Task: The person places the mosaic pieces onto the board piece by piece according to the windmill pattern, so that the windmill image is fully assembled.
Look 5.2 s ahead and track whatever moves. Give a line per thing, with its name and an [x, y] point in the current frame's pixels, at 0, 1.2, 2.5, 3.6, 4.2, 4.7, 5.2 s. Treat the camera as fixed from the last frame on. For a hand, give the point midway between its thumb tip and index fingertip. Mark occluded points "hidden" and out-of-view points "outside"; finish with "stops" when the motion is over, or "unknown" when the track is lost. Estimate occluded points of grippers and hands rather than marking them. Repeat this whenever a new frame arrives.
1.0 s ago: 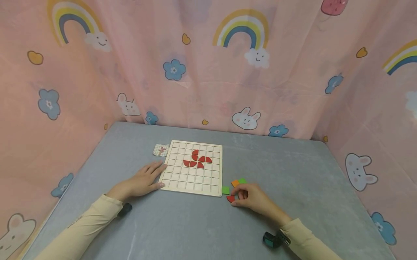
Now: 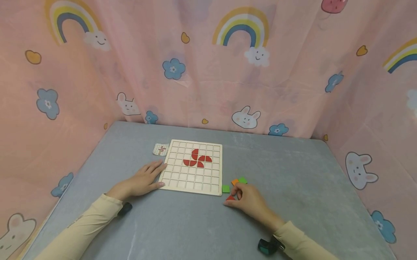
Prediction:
red quarter-circle mosaic piece: [230, 199] [231, 197] [217, 181] [200, 171] stops
right hand: [234, 199] [235, 198] [224, 182] [206, 172] stops

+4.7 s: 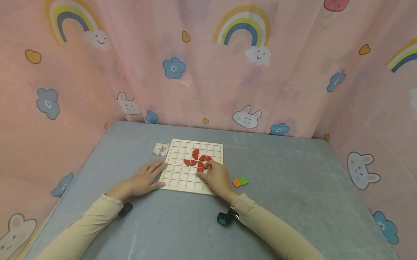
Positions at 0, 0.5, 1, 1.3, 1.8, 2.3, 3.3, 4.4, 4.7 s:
green square mosaic piece: [244, 181] [244, 181] [244, 181] [244, 181] [244, 181] [244, 181] [244, 181] [240, 180] [232, 177]
right hand: [206, 171] [207, 170] [207, 171] [207, 171] [212, 170] [238, 170] [251, 181] [247, 179] [238, 177]

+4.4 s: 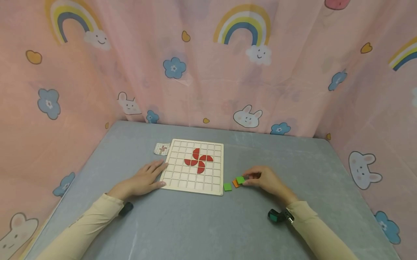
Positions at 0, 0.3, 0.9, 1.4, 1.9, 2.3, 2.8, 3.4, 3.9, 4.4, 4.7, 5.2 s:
green square mosaic piece: [240, 180] [232, 177] [209, 174] [197, 170] [196, 169] stops
right hand: [248, 179] [239, 177] [216, 174] [205, 171] [203, 169] [202, 169] [201, 169] [201, 170] [201, 169] [202, 168] [209, 166] [231, 172]

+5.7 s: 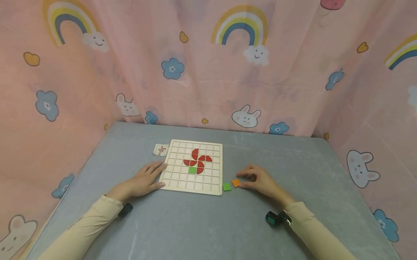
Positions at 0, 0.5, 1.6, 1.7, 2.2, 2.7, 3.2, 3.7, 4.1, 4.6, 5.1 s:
orange square mosaic piece: [236, 183] [236, 183] [236, 183] [236, 183] [236, 182] [232, 178] [223, 174] [208, 174] [200, 175] [197, 175] [193, 176]
right hand: [243, 180] [243, 182] [244, 182] [243, 182] [243, 181] [239, 178] [231, 174] [216, 175] [208, 176] [206, 176] [201, 176]

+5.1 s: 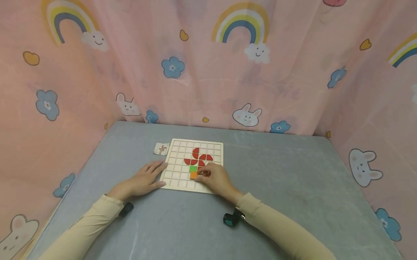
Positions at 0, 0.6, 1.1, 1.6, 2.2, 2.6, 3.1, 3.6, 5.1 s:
right hand: [202, 176] [201, 176] [200, 176] [201, 176] [214, 174] [228, 178] [232, 182] [235, 185] [236, 186]

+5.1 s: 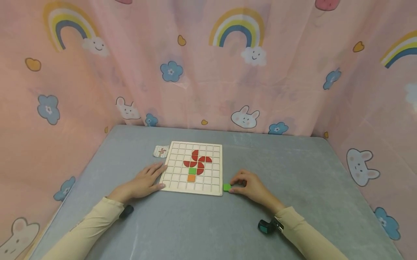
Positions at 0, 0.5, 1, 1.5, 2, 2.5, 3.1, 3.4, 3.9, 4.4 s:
green square mosaic piece: [227, 188] [227, 186] [222, 184] [213, 183] [202, 183] [194, 184] [191, 185] stops
right hand: [235, 187] [234, 186] [230, 184] [221, 183] [210, 184] [203, 185] [200, 185] stops

